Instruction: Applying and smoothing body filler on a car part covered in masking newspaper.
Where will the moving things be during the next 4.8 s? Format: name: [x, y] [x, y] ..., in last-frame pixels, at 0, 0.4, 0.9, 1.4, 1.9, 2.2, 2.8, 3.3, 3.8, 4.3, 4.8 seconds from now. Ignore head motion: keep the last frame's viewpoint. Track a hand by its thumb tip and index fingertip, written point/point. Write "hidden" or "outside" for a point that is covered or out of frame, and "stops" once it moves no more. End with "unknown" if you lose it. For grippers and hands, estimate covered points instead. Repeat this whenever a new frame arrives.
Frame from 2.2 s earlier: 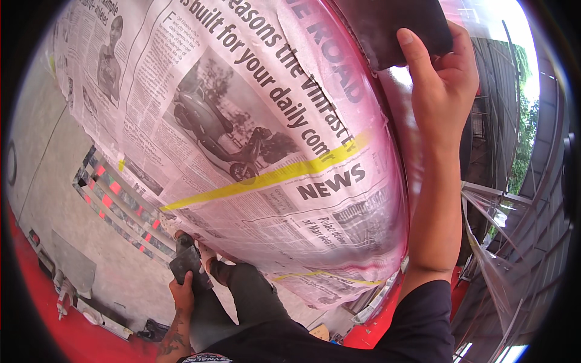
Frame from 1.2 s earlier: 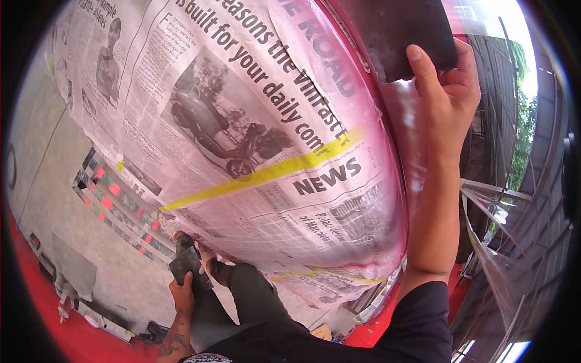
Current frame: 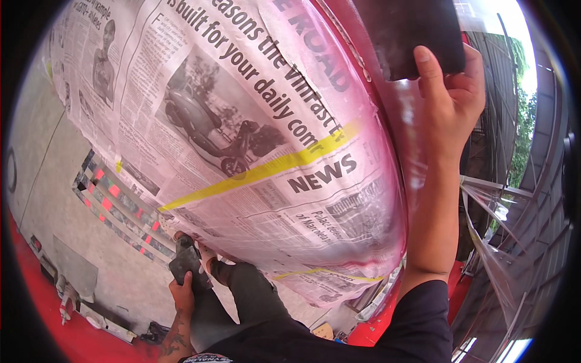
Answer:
dark metal filler spreader: [413, 34] [387, 31] [384, 30] [396, 30] [390, 37] [388, 38] [403, 46] [390, 44] [412, 50] [398, 55] [453, 57]
right hand: [422, 47]/[439, 40] [395, 38]/[414, 28] [392, 39]/[411, 28] [408, 45]/[426, 33] [400, 51]/[418, 37] [397, 55]/[420, 44] [413, 68]/[429, 58] [402, 62]/[420, 48] [422, 67]/[439, 57] [408, 72]/[427, 61] [455, 84]/[473, 81]

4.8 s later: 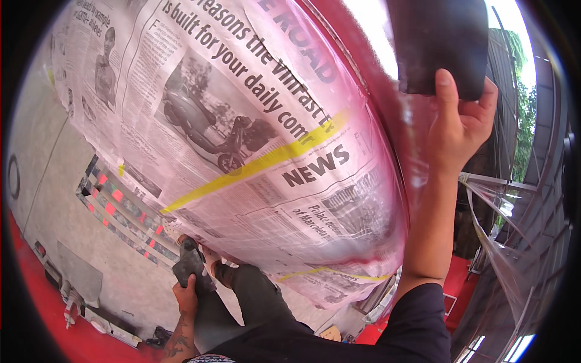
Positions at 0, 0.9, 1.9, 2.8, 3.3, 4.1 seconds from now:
dark metal filler spreader: [439, 44] [449, 86] [448, 97] [397, 75] [404, 81] [396, 80]
right hand: [444, 71]/[463, 66] [448, 113]/[460, 110] [458, 120]/[476, 99] [413, 88]/[421, 60] [421, 82]/[435, 58] [412, 91]/[419, 63]

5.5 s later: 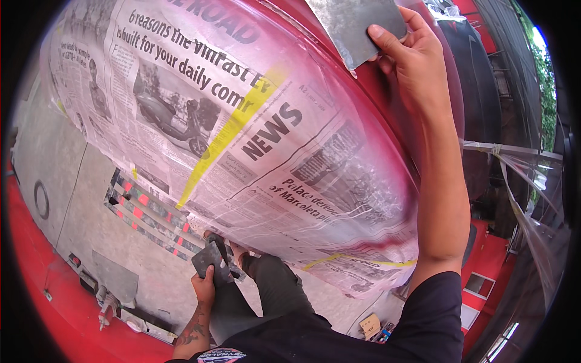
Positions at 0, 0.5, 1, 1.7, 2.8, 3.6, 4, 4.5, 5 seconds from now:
dark metal filler spreader: [358, 24] [398, 23] [387, 24] [386, 32] [412, 192] [415, 64] [411, 58] [421, 71] [429, 185]
metal plate with filler blob: hidden [208, 261] [208, 259] [208, 260] [259, 244] [181, 263] [185, 271] [183, 273] [207, 279]
right hand: [373, 27]/[383, 10] [407, 31]/[418, 19] [385, 32]/[411, 16] [396, 48]/[416, 27] [418, 225]/[428, 189] [410, 83]/[431, 77] [408, 72]/[429, 67] [418, 88]/[438, 79] [461, 289]/[462, 247]

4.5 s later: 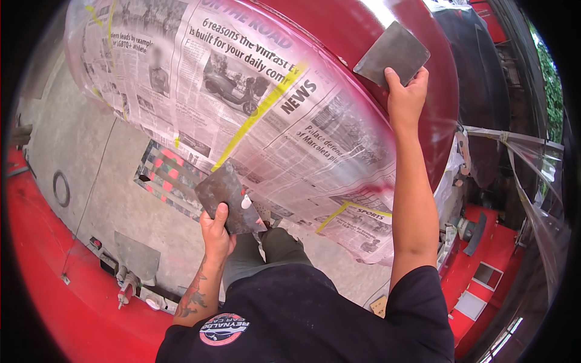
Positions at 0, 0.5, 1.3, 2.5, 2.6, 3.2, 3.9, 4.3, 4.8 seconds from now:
dark metal filler spreader: [392, 57] [396, 126] [377, 260] [376, 250] [373, 249] [359, 239] [342, 231] [342, 231] [362, 201]
metal plate with filler blob: [229, 199] [254, 187] [339, 220] [276, 224] [264, 228] [252, 242] [253, 243] [255, 245] [212, 226]
left hand: [221, 204]/[228, 195] [252, 201]/[256, 178] [340, 240]/[330, 214] [278, 230]/[267, 215] [265, 232]/[257, 221] [250, 237]/[246, 248] [249, 238]/[248, 249] [245, 239]/[247, 250] [199, 218]/[203, 227]
right hand: [389, 68]/[406, 62] [439, 210]/[438, 181] [370, 281]/[365, 276] [373, 259]/[382, 245] [373, 256]/[381, 242] [366, 243]/[368, 239] [349, 234]/[351, 230] [352, 234]/[356, 227] [379, 197]/[390, 188]

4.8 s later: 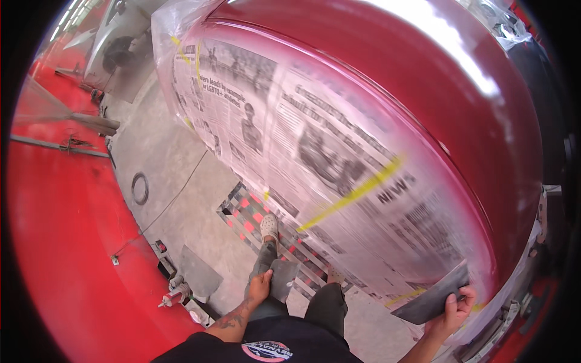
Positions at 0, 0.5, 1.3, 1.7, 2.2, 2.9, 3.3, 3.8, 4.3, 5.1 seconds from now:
dark metal filler spreader: [434, 298] [499, 142] outside [289, 19] [289, 22] [291, 17] [286, 21] [292, 16] [287, 21] [289, 25]
metal plate with filler blob: [282, 280] [260, 261] [258, 260] stops
left hand: [271, 270]/[272, 278] [251, 249]/[252, 257] [248, 247]/[247, 257] stops
right hand: [451, 297]/[464, 287] [511, 167]/[496, 135] outside [285, 12]/outside [285, 15]/[282, 1] [287, 9]/outside [283, 14]/[283, 0] [291, 13]/outside [287, 16]/[286, 3] [298, 25]/[290, 15]

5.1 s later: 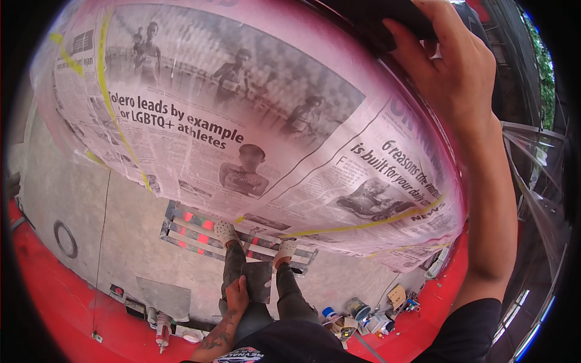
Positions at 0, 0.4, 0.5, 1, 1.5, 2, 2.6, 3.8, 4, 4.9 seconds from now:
dark metal filler spreader: [381, 16] [422, 17] [420, 18] [412, 18] [411, 21] [432, 13] [487, 77] [408, 311] [412, 325] [408, 316]
metal plate with filler blob: [258, 282] [257, 283] [257, 282] [256, 283] [256, 284] [257, 282] [259, 276] [358, 271] [415, 292] [436, 305]
left hand: [243, 276]/[245, 285] [242, 276]/[244, 284] [242, 276]/[243, 284] [241, 277]/[244, 285] [241, 277]/[243, 284] [241, 276]/[243, 285] [242, 272]/[245, 279] [354, 291]/[355, 272] [412, 306]/[411, 290] [434, 314]/[432, 304]
right hand: [397, 26]/[412, 13] [429, 26]/[443, 10] [428, 26]/[441, 13] [419, 23]/[437, 18] [416, 33]/[433, 18] [438, 35]/[453, 23] [499, 125]/[509, 95] [413, 316]/[417, 307] [413, 330]/[421, 312] [407, 319]/[413, 310]

